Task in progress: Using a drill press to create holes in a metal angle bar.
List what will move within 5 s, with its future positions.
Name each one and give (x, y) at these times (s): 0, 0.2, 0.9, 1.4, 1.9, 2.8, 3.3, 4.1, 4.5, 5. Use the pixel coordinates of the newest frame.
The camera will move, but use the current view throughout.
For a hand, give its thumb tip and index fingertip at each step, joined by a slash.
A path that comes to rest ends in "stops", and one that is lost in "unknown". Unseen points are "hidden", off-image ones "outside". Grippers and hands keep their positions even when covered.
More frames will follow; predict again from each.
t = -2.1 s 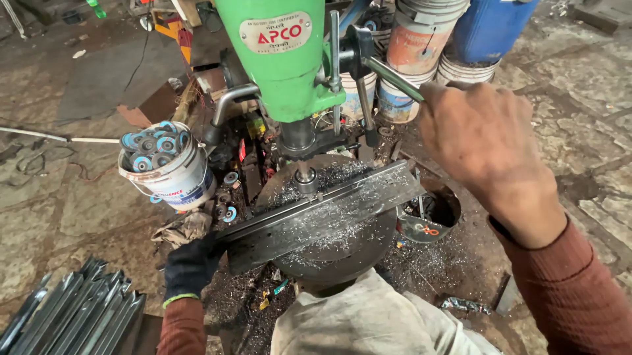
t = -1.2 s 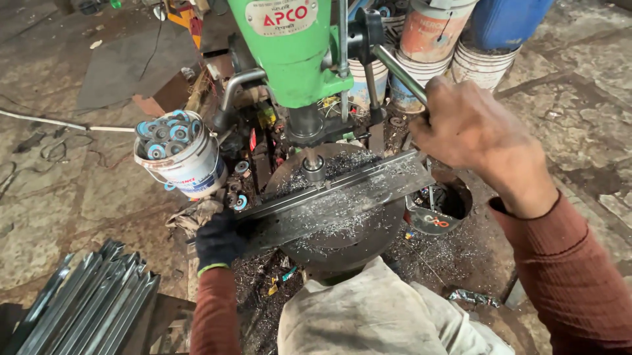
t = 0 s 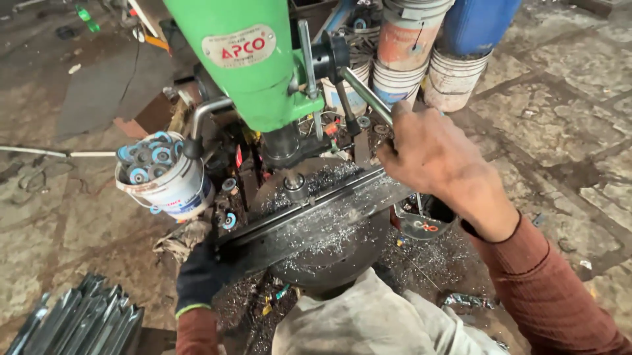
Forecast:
left hand: (246, 251)/(226, 232) (248, 255)/(216, 234) (245, 244)/(224, 226) (276, 225)/(262, 210) (291, 219)/(280, 209) (278, 220)/(261, 220) (355, 199)/(337, 185) (247, 259)/(212, 234) (244, 243)/(222, 244) (244, 242)/(225, 242)
right hand: (389, 149)/(402, 117) (383, 146)/(399, 115) (386, 143)/(403, 119) (384, 142)/(398, 121) (390, 139)/(411, 116) (382, 143)/(406, 119) (376, 138)/(402, 118) (399, 138)/(397, 130) (398, 134)/(398, 120) (407, 132)/(413, 135)

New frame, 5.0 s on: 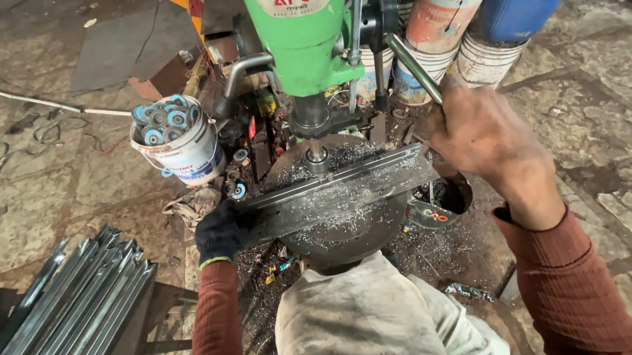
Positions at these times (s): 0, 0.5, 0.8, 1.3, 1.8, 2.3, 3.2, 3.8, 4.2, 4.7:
drill press feed handle: (417, 71) (420, 75) (421, 76) (418, 80) (418, 84) (414, 87) (395, 86) stops
left hand: (257, 212)/(237, 211) (259, 216)/(234, 205) (255, 215)/(234, 206) (256, 215)/(233, 207) (230, 205)/(241, 204) (231, 208)/(238, 212) (240, 211)/(231, 210) (251, 214)/(235, 212) (257, 211)/(234, 212) (257, 213)/(236, 214)
right hand: (451, 112)/(458, 116) (437, 122)/(451, 87) (439, 115)/(453, 109) (437, 126)/(446, 124) (433, 128)/(444, 121) (427, 133)/(437, 134) (391, 115)/(392, 121) (388, 109)/(392, 117) (387, 105)/(389, 108) (386, 111)/(389, 115)

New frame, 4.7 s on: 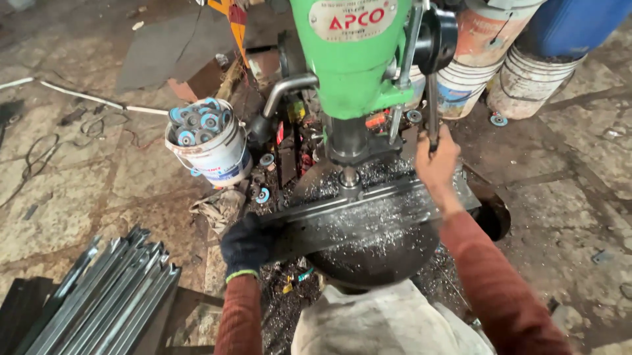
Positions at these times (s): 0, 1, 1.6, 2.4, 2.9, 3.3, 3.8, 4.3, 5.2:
drill press feed handle: (433, 106) (487, 103) (479, 101) (484, 102) (485, 103) (478, 94) (475, 103) stops
metal angle bar: (351, 200) (357, 216) (343, 209) (345, 206) stops
left hand: (280, 226)/(259, 225) (280, 250)/(267, 241) (319, 221)/(301, 217) (312, 221)/(297, 210) (315, 218)/(299, 213) (315, 219)/(302, 212) (316, 220)/(308, 210) stops
right hand: (423, 133)/(426, 137) (517, 125)/(513, 114) (511, 134)/(511, 118) (512, 136)/(515, 124) (518, 141)/(517, 122) (522, 122)/(529, 128) (510, 144)/(522, 132) (515, 130)/(534, 123) (510, 149)/(516, 129)

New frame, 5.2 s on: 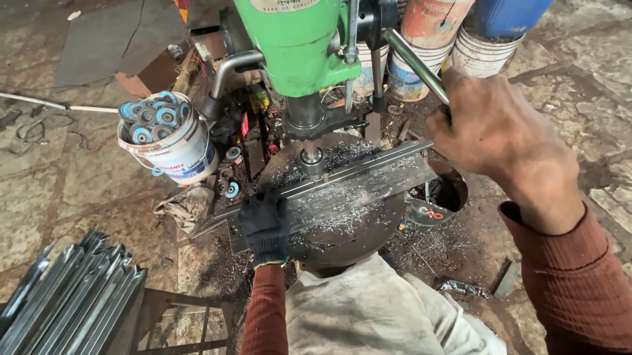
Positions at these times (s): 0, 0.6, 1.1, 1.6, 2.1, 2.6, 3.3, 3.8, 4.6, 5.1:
drill press feed handle: (418, 67) (416, 74) (415, 76) (417, 81) (415, 86) (416, 89) (395, 92) (392, 85) (389, 82) (392, 89)
metal angle bar: (314, 183) (313, 184) (315, 184) (316, 183) (317, 182) (319, 182) (323, 182) (324, 179) (327, 178) (321, 177)
right hand: (454, 106)/(457, 87) (448, 105)/(458, 88) (442, 112)/(447, 97) (440, 133)/(455, 141) (432, 137)/(436, 128) (432, 139)/(433, 132) (392, 125)/(395, 127) (384, 107)/(389, 114) (377, 95)/(381, 97) (384, 118)/(395, 124)

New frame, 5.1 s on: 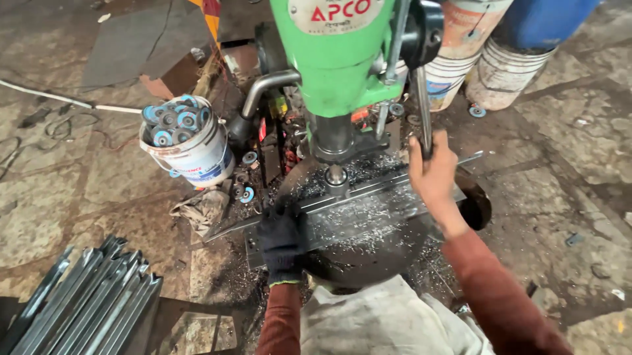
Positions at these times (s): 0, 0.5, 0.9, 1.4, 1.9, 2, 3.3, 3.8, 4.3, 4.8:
drill press feed handle: (424, 108) (468, 99) (466, 98) (466, 95) (480, 93) (483, 93) (474, 88) (463, 86) (464, 82) (464, 103)
metal angle bar: (342, 195) (339, 210) (337, 219) (291, 260) hidden hidden hidden hidden hidden hidden
metal angle bar: hidden hidden hidden hidden hidden hidden (214, 254) (233, 230) stops
left hand: (304, 216)/(296, 207) (307, 231)/(295, 220) (299, 239)/(289, 230) (193, 336)/(188, 328) outside (183, 298)/(169, 274) (221, 257)/(215, 248) (243, 236)/(231, 227) (243, 236)/(235, 225) (238, 233)/(237, 224)
right hand: (413, 138)/(425, 145) (497, 127)/(498, 109) (490, 135)/(492, 115) (488, 132)/(491, 111) (507, 130)/(512, 109) (509, 132)/(514, 110) (507, 123)/(512, 106) (499, 125)/(509, 125) (503, 134)/(520, 128) (495, 152)/(512, 145)

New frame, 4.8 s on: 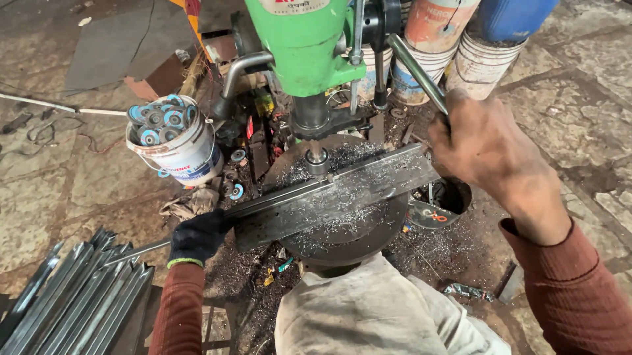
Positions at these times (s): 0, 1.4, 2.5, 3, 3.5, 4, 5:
drill press feed handle: (421, 76) (413, 84) (416, 92) (401, 101) (391, 84) (390, 85) (390, 90)
left hand: (229, 225)/(228, 216) (234, 228)/(223, 221) stops
right hand: (450, 118)/(464, 110) (427, 131)/(442, 121) (426, 138)/(431, 147) (406, 143)/(409, 146) (385, 112)/(385, 111) (383, 108)/(381, 105) (386, 115)/(390, 116)

